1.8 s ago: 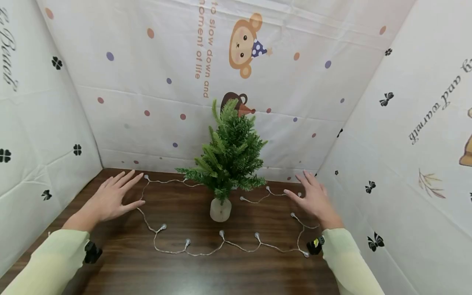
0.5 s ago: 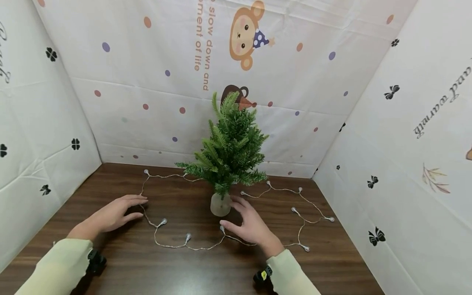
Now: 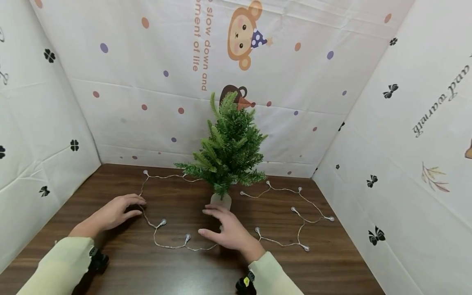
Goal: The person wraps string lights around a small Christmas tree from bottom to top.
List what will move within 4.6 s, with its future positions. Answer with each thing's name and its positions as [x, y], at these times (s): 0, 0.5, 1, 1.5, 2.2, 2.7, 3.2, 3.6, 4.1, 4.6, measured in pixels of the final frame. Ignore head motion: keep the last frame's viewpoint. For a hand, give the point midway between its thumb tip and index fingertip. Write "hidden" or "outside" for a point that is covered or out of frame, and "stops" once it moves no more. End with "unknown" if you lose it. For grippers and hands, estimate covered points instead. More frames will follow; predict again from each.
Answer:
white string lights: [210, 248] [210, 248] [210, 248] [223, 231] [223, 225] [206, 200] [221, 191] [223, 192] [230, 182] [234, 176]
left hand: [142, 210] [143, 213] [145, 214] [144, 215] [151, 205] [154, 203] [153, 190] [156, 174] [161, 154] [168, 139]
right hand: [201, 223] [174, 241] [160, 247] [164, 250] [183, 230] [212, 211] [241, 207] [251, 209] [262, 196] [269, 193]

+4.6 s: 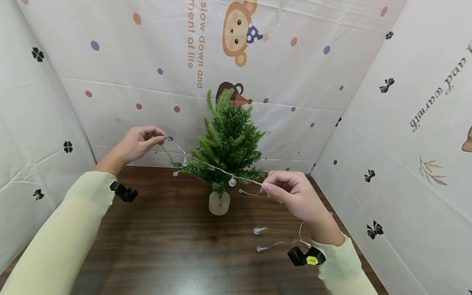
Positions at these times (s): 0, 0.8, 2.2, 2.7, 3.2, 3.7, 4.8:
white string lights: [232, 176] [267, 183] [266, 182] [266, 184] [261, 171] [258, 170] [296, 188]
left hand: [164, 138] [176, 154] [190, 181] [189, 181] [198, 178] [202, 180] [294, 148]
right hand: [268, 191] [313, 195] [348, 184] [346, 188] [326, 148] [299, 139] [300, 144]

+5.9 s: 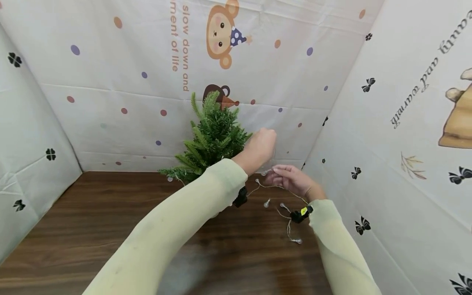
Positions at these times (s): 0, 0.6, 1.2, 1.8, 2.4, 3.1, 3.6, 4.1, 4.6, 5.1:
white string lights: [269, 185] [282, 188] [287, 188] [272, 181] [255, 182] [234, 186] stops
left hand: [274, 145] [273, 145] [272, 146] [270, 162] [270, 138] [189, 79] [205, 89] [213, 93] stops
right hand: [274, 172] [290, 203] [318, 196] [305, 135] [274, 107] [239, 89] [216, 87] [215, 86] [218, 83] [230, 94]

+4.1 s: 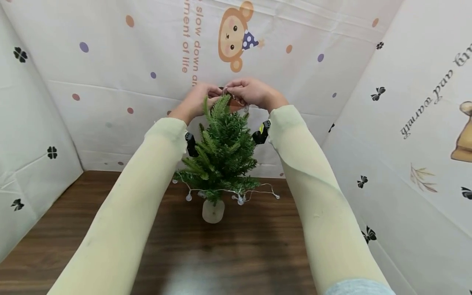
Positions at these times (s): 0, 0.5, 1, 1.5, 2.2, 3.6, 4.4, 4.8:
left hand: [223, 95] [224, 96] [222, 95] [212, 84] [192, 89] [188, 88] [170, 105] [164, 122]
right hand: [226, 89] [230, 86] [241, 98] [270, 103] [301, 118] [308, 53] [307, 52] [303, 73]

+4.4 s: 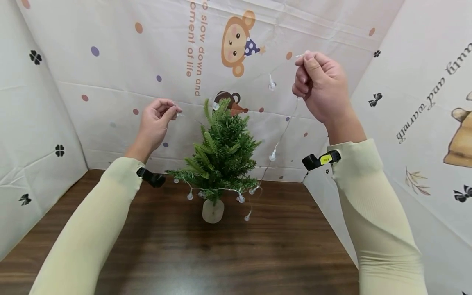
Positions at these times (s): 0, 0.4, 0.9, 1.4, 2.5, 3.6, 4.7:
white string lights: [241, 191] [240, 191] [242, 191] [243, 191] [239, 190] [226, 165] [227, 176]
left hand: [175, 107] [168, 123] [165, 111] [164, 124] [178, 109] [181, 155] [182, 171]
right hand: [303, 60] [300, 78] [287, 85] [293, 104] [292, 127] [336, 147] [331, 160]

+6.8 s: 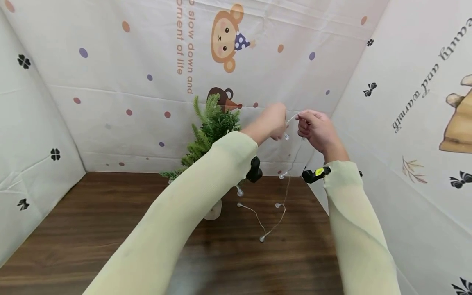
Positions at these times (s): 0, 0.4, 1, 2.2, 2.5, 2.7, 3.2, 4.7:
white string lights: [282, 175] [280, 175] [291, 201] [282, 138] [282, 148] [279, 149] [261, 140] [216, 168]
left hand: [289, 127] [289, 121] [281, 113] [265, 109] [261, 112] [261, 111] [266, 114] [222, 88]
right hand: [301, 116] [299, 125] [302, 141] [313, 165] [315, 150] [312, 134] [295, 105] [227, 84]

